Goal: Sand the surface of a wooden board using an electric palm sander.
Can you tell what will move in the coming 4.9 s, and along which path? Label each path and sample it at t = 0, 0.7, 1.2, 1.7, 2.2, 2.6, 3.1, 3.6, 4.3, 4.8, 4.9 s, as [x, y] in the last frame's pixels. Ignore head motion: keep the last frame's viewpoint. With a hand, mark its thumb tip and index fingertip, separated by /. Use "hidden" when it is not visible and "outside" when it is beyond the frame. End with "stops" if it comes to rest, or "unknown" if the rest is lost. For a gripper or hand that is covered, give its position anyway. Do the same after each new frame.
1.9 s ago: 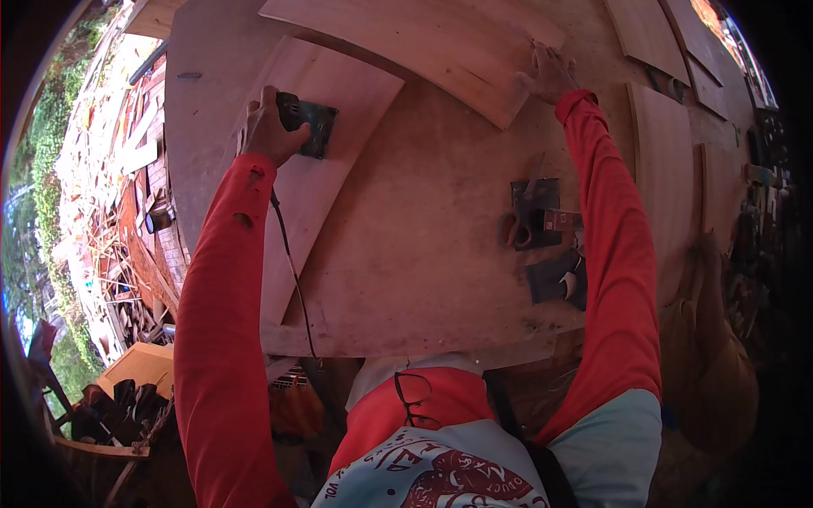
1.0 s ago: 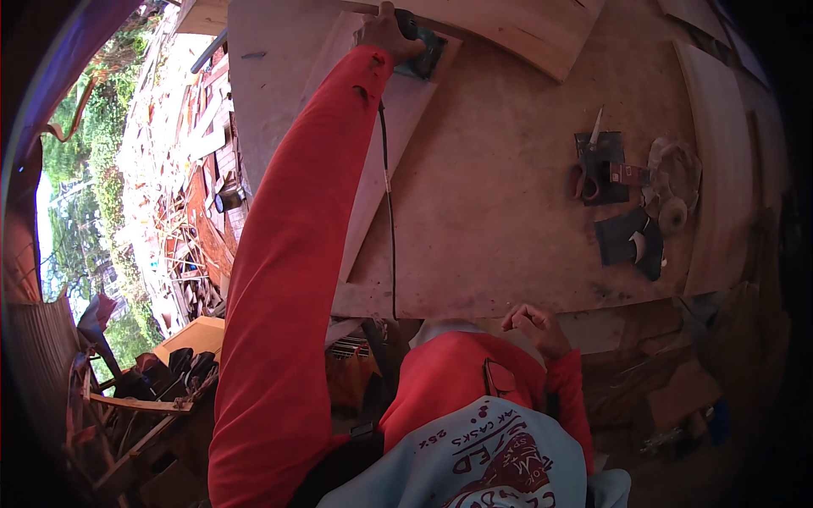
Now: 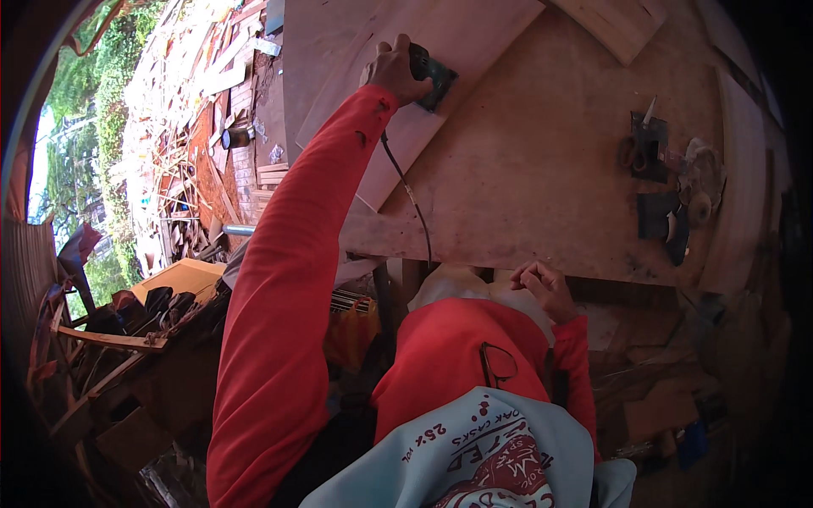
green electric palm sander: [429, 77] [408, 122] [469, 59] [513, 12] [518, 10] [476, 46] [427, 107] [371, 179] [353, 171] [398, 127] [410, 115]
long pale wooden board: [610, 20] [610, 20] [610, 20] [610, 20] [610, 20] [610, 20] [610, 20] [610, 20] outside outside outside
left hand: [427, 82]/[406, 47] [407, 130]/[386, 97] [468, 63]/[449, 26] [512, 12]/outside [518, 8]/outside [476, 46]/[456, 10] [427, 112]/[405, 78] [370, 184]/[348, 157] [351, 181]/[325, 158] [397, 134]/[372, 106] [402, 123]/[376, 94]
right hand: [525, 275]/[521, 282] [531, 257]/[528, 259] [551, 252]/[546, 256] [580, 240]/[572, 244] [580, 248]/[572, 252] [552, 254]/[546, 258] [527, 268]/[520, 271] [556, 211]/[560, 212] [610, 55]/[625, 44] [611, 50]/[621, 50] [603, 60]/[609, 65]

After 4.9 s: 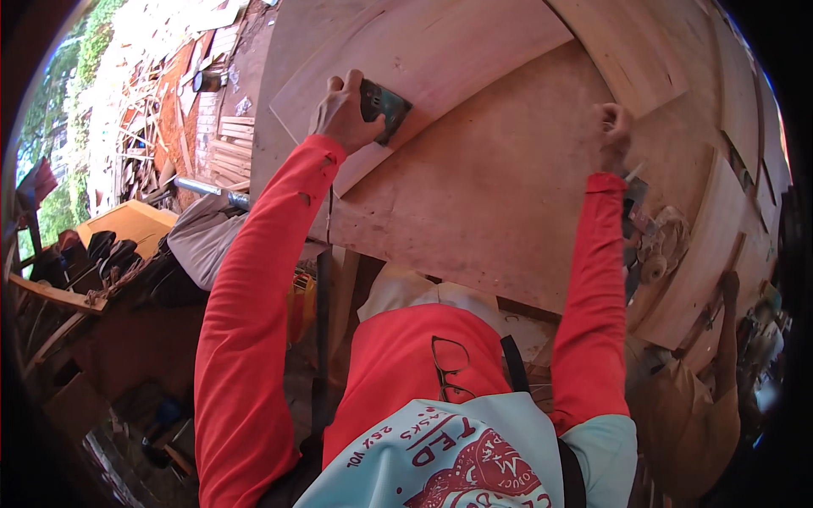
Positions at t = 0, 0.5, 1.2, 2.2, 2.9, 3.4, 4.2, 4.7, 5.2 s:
green electric palm sander: [384, 110] [352, 133] [314, 151] [496, 66] [392, 75] [342, 126] [460, 73] [524, 45] [526, 66]
wide pinkish wooden board: [409, 63] [409, 63] [409, 63] [409, 63] [407, 49] [405, 78] [406, 115] [418, 117] [404, 112]
left hand: [373, 116]/[354, 81] [349, 134]/[336, 99] [310, 154]/[292, 125] [494, 68]/[484, 29] [388, 78]/[357, 48] [340, 127]/[309, 105] [460, 72]/[437, 33] [527, 45]/[511, 4] [526, 65]/[515, 21]
right hand: [597, 105]/[601, 110] [474, 287]/[480, 288] [636, 305]/[647, 314] [523, 200]/[539, 190] [516, 42]/[540, 23] [524, 86]/[553, 70] [523, 176]/[543, 149] [526, 178]/[542, 154] [547, 198]/[562, 187]

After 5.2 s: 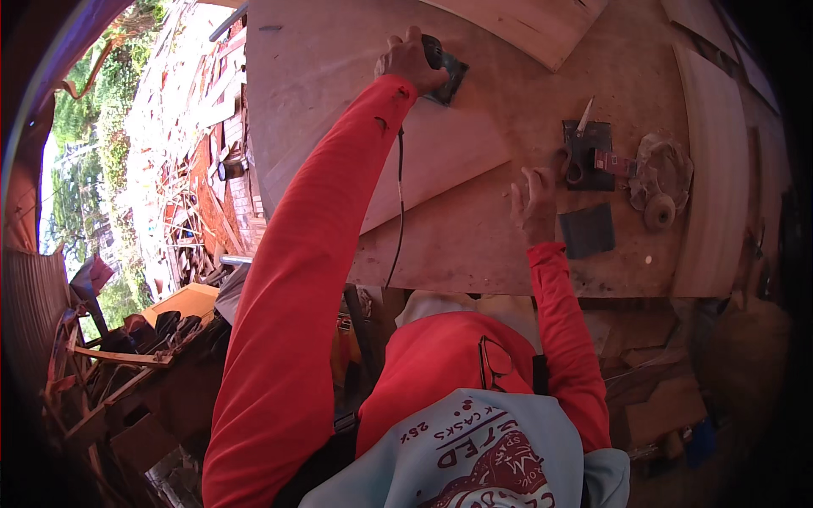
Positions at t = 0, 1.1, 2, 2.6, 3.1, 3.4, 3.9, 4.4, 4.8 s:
green electric palm sander: [442, 71] [500, 138] [465, 144] [385, 196] [374, 202] [425, 171] [486, 141] [448, 157] [384, 193]
left hand: [439, 70]/[414, 36] [496, 150]/[487, 107] [413, 267]/[412, 249] [401, 357]/[399, 352] [401, 345]/[399, 338] [397, 343]/[395, 337] [395, 331]/[393, 325] [399, 335]/[398, 328] [396, 341]/[395, 335]
right hand: [517, 185]/[527, 168] [517, 207]/[527, 193] [462, 141]/[468, 103] [377, 192]/[379, 165] [368, 196]/[369, 170] [422, 161]/[427, 134] [485, 126]/[495, 100] [446, 146]/[448, 120] [379, 187]/[376, 162]

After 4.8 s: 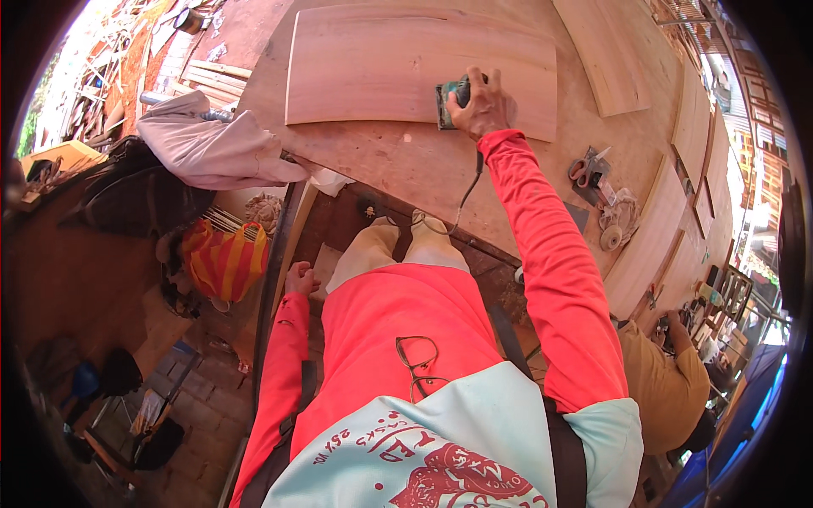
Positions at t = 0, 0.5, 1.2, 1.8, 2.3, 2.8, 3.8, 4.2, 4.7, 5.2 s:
green electric palm sander: [453, 102] [425, 98] [535, 124] [525, 111] [461, 94] [534, 104] [537, 102] [497, 101] [407, 91] [462, 94]
left hand: [310, 271]/[308, 263] [306, 284]/[304, 277] [310, 258]/[307, 252] [318, 262]/[315, 255] [310, 267]/[308, 261] [359, 185]/[365, 167] [420, 160]/[436, 130] [343, 211]/[339, 206] [322, 231]/[319, 226] [329, 206]/[325, 199]
right hand: [453, 95]/[470, 75] [421, 95]/[439, 72] [540, 115]/[561, 104] [529, 100]/[549, 87] [460, 89]/[478, 70] [536, 90]/[556, 77] [534, 98]/[556, 73] [499, 91]/[516, 73] [406, 82]/[419, 60] [463, 85]/[480, 64]

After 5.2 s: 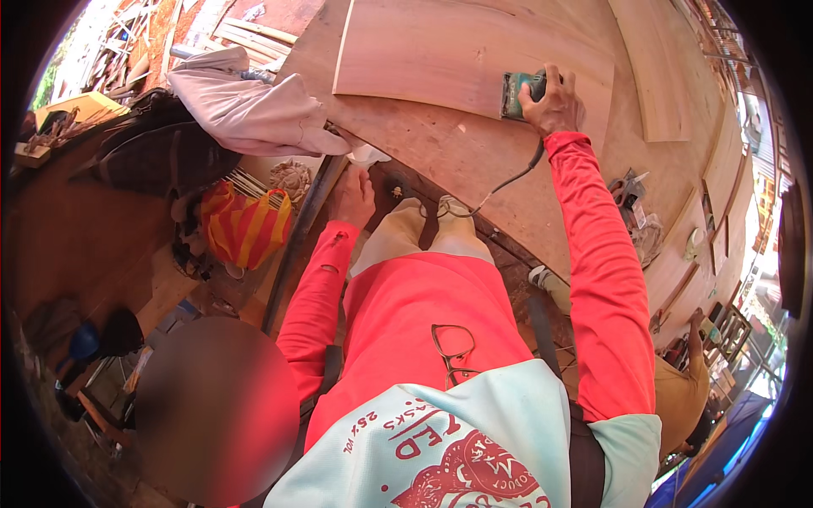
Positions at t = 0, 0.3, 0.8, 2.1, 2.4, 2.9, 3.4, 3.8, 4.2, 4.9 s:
green electric palm sander: [521, 94] [542, 101] [519, 109] [597, 75] [598, 55] [550, 25] [544, 34] [575, 71] [530, 50] [517, 63]
left hand: [366, 184]/[362, 177] [374, 157]/[367, 149] [378, 151]/[369, 145] [377, 159]/[360, 152] [379, 162]/[365, 156] [380, 159]/[364, 151] [384, 160]/[368, 150] [386, 159]/[373, 157] [387, 156]/[373, 155] [385, 154]/[370, 149]
right hand: [524, 84]/[543, 67] [548, 92]/[568, 78] [522, 103]/[542, 87] [605, 63]/[623, 56] [606, 40]/[622, 35] [551, 8]/outside [546, 17]/[563, 6] [580, 56]/[598, 50] [533, 36]/[552, 22] [519, 51]/[536, 35]

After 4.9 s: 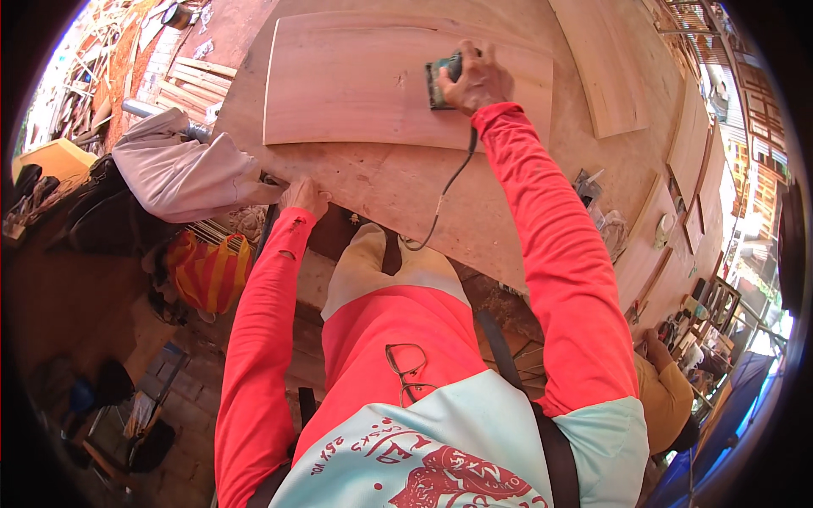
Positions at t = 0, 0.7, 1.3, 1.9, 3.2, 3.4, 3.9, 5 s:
green electric palm sander: [443, 83] [494, 47] [485, 74] [471, 58] [491, 70] [488, 47] [464, 45] [485, 74]
right hand: [444, 70]/[461, 48] [496, 28]/[516, 12] [488, 60]/[508, 41] [474, 42]/[494, 26] [492, 54]/[511, 38] [490, 28]/[511, 14] [466, 30]/[486, 14] [488, 59]/[510, 42]

